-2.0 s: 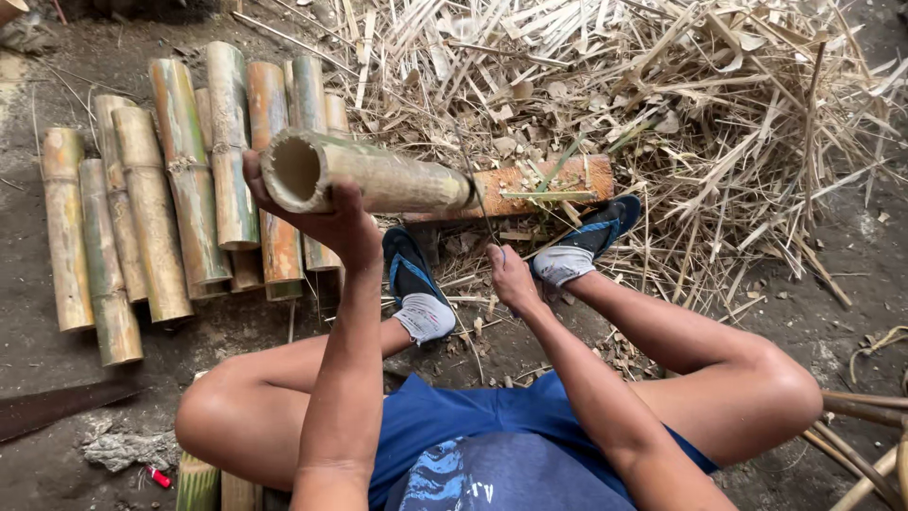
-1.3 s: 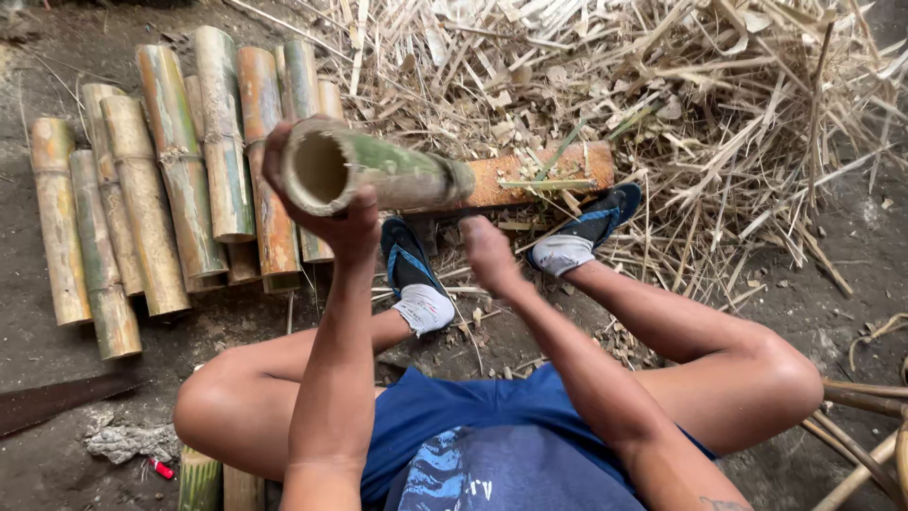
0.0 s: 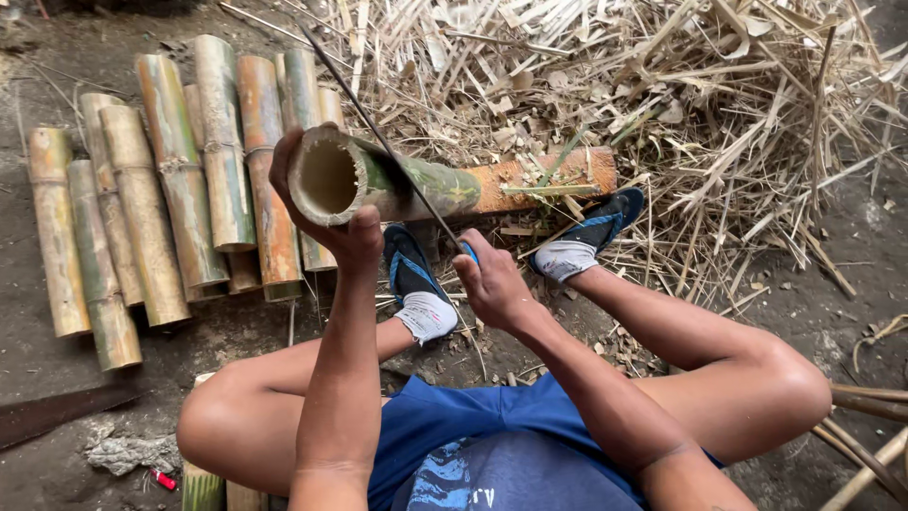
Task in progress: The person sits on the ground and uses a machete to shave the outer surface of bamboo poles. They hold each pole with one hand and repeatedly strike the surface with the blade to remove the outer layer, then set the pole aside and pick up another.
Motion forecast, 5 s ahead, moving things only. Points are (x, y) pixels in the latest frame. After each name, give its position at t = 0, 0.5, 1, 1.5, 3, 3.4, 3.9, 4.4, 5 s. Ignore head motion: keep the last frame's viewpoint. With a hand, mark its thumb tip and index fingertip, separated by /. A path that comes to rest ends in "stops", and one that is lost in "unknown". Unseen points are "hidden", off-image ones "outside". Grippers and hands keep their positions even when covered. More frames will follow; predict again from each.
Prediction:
green and tan bamboo pole: (397, 185) (396, 186) (389, 183) (405, 189) (404, 186) (405, 184) (399, 194) (401, 189) (374, 156)
machete with blue handle: (397, 160) (465, 194) (496, 214) (461, 194) (463, 166) (464, 158) (478, 173) (453, 160) (503, 211)
left hand: (364, 210)/(296, 135) (347, 208)/(287, 140) (343, 165)/(257, 145) (374, 202)/(301, 147) (346, 209)/(310, 132) (347, 211)/(317, 128) (323, 217)/(306, 142) (329, 210)/(316, 129) (401, 158)/(328, 130)
right hand: (464, 254)/(465, 253) (478, 234)/(476, 254) (504, 257)/(506, 279) (478, 232)/(473, 254) (490, 235)/(485, 254) (487, 220)/(487, 244) (501, 234)/(497, 235) (487, 235)/(492, 255) (501, 263)/(511, 272)

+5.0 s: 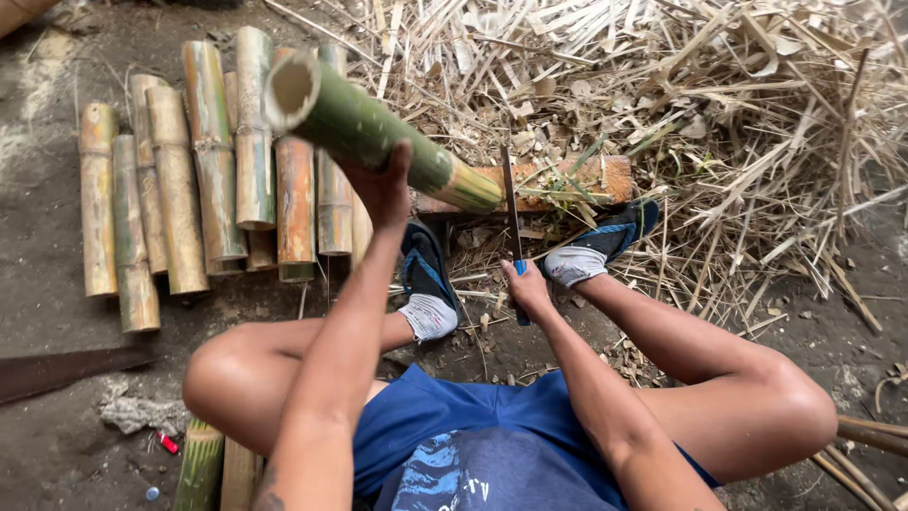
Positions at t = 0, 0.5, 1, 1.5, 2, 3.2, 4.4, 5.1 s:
green and tan bamboo pole: (380, 141) (398, 89) (368, 98) (357, 105) (354, 105) (331, 107) (317, 115) (323, 122)
machete with blue handle: (511, 210) (513, 208) (511, 195) (462, 143) (466, 160) (476, 181) (468, 147) (463, 146)
left hand: (405, 144)/(339, 114) (407, 105)/(374, 43) (421, 134)/(376, 96) (391, 117)/(349, 96) (388, 123)/(355, 103) (393, 141)/(356, 119) (393, 162)/(365, 140) (399, 165)/(375, 140)
right hand: (505, 262)/(515, 272) (513, 265)/(528, 254) (511, 248)/(523, 246) (487, 201)/(492, 201) (486, 211)/(489, 211) (494, 233)/(502, 229) (491, 205)/(491, 203) (482, 207)/(486, 205)

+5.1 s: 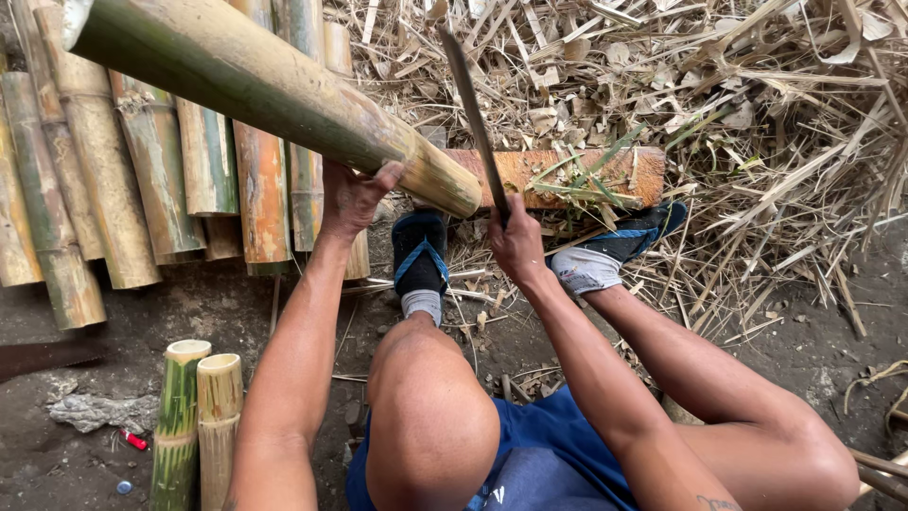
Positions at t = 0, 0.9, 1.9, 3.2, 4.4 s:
green and tan bamboo pole: (298, 102) (316, 102) (316, 101) (301, 112) (312, 111)
machete with blue handle: (477, 131) (492, 162) (501, 146) (494, 114) (500, 152)
left hand: (400, 166)/(369, 126) (412, 152)/(361, 112) (419, 145)/(345, 108) (399, 159)/(346, 123) (403, 172)/(339, 120)
right hand: (494, 209)/(499, 206) (506, 234)/(511, 225) (513, 209)/(516, 204) (509, 193)/(509, 186) (504, 214)/(511, 203)

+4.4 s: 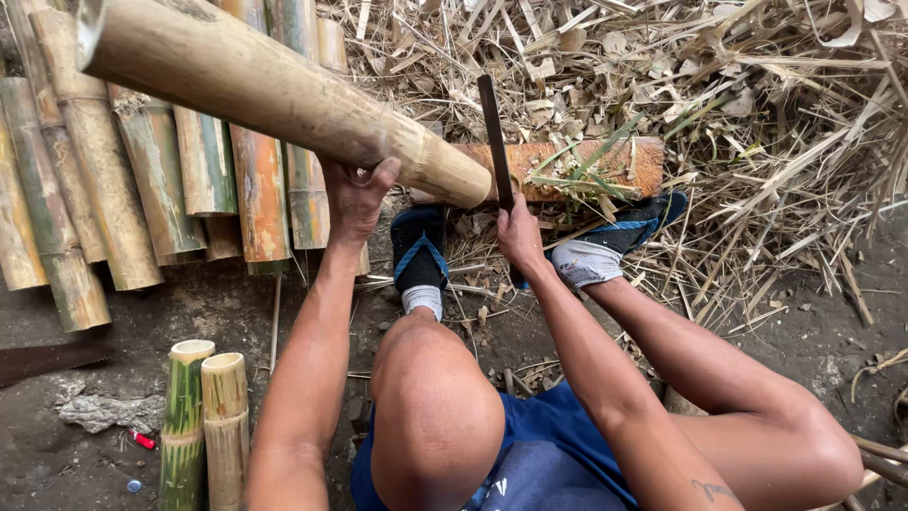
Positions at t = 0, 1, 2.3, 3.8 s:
machete with blue handle: (497, 145) (500, 104) (490, 136) (508, 106)
right hand: (503, 207)/(509, 196) (507, 193)/(510, 191) (512, 211)/(515, 207) (516, 194)/(520, 194)

